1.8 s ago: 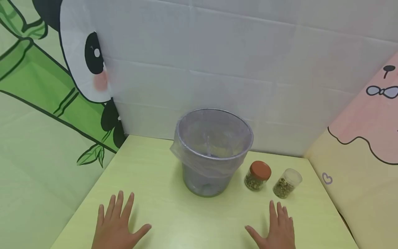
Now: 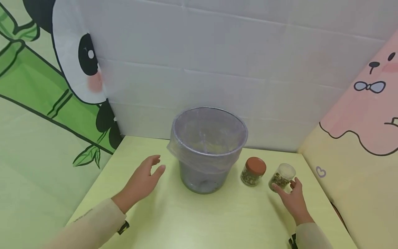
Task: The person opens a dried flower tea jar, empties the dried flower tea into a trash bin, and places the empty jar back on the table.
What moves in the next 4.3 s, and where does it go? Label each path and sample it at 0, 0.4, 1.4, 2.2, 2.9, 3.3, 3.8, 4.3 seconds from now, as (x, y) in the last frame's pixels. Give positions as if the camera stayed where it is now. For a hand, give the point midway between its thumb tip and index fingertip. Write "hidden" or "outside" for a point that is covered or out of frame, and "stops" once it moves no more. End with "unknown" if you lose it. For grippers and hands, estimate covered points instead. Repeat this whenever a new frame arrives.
clear plastic tea jar: (281, 178) (281, 179) (281, 178) (281, 178) (277, 180) (273, 181) (264, 182) (250, 185)
translucent round jar lid: (287, 170) (287, 170) (286, 170) (286, 170) (283, 171) (277, 170) (265, 171) (250, 173)
left hand: (157, 160) (156, 137) (171, 130) stops
right hand: (280, 179) (277, 177) (274, 173) (274, 173) (271, 173) (266, 174) (254, 175) (238, 179)

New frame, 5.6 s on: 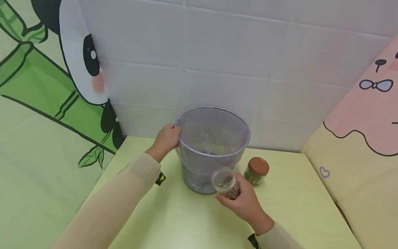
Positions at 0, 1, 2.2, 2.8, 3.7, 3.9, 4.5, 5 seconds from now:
clear plastic tea jar: (228, 185) (224, 186) (221, 195) (216, 200) (212, 204) (211, 205) (210, 201) (210, 211)
translucent round jar lid: (223, 179) (220, 180) (215, 190) (208, 195) (204, 198) (204, 199) (201, 196) (199, 207)
left hand: (175, 130) (171, 124) (217, 189) (209, 191) (203, 189) (203, 190) (200, 185) (201, 202)
right hand: (214, 184) (211, 186) (204, 191) (200, 198) (198, 202) (199, 202) (202, 198) (195, 211)

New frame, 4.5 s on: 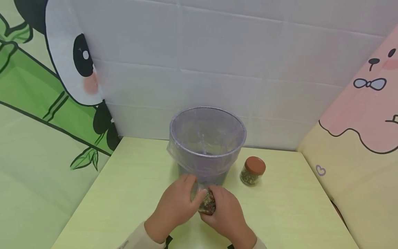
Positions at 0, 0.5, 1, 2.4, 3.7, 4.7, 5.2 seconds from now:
clear plastic tea jar: (206, 201) (206, 212) (206, 217) (208, 211) (206, 201) (206, 198) (210, 196)
translucent round jar lid: (197, 196) (195, 207) (195, 213) (195, 208) (193, 198) (167, 193) (148, 195)
left hand: (196, 185) (197, 203) (198, 214) (200, 205) (194, 190) (168, 187) (148, 191)
right hand: (199, 199) (191, 212) (189, 216) (192, 211) (195, 200) (198, 200) (201, 198)

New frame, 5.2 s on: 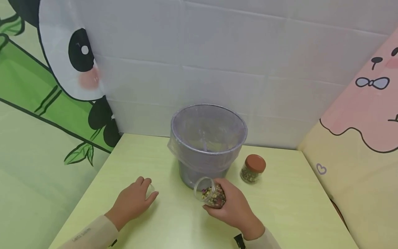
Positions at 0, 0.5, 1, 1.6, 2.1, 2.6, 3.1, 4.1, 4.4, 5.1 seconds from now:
clear plastic tea jar: (210, 193) (213, 191) (215, 189) (216, 189) (216, 189) (216, 190) (215, 189) (217, 188) (217, 188) (235, 179)
translucent round jar lid: (149, 192) hidden hidden hidden hidden hidden (117, 207) hidden hidden hidden
left hand: (148, 188) (129, 200) (120, 201) (121, 202) (123, 185) (141, 149) (164, 124) (173, 117) stops

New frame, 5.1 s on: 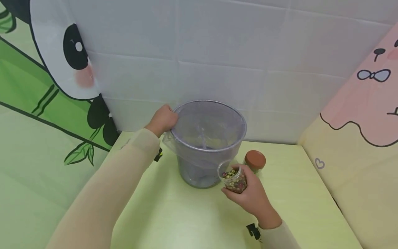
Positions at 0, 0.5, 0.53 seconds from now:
clear plastic tea jar: (233, 176) (244, 156) (244, 155)
right hand: (222, 177) (233, 159) (233, 159)

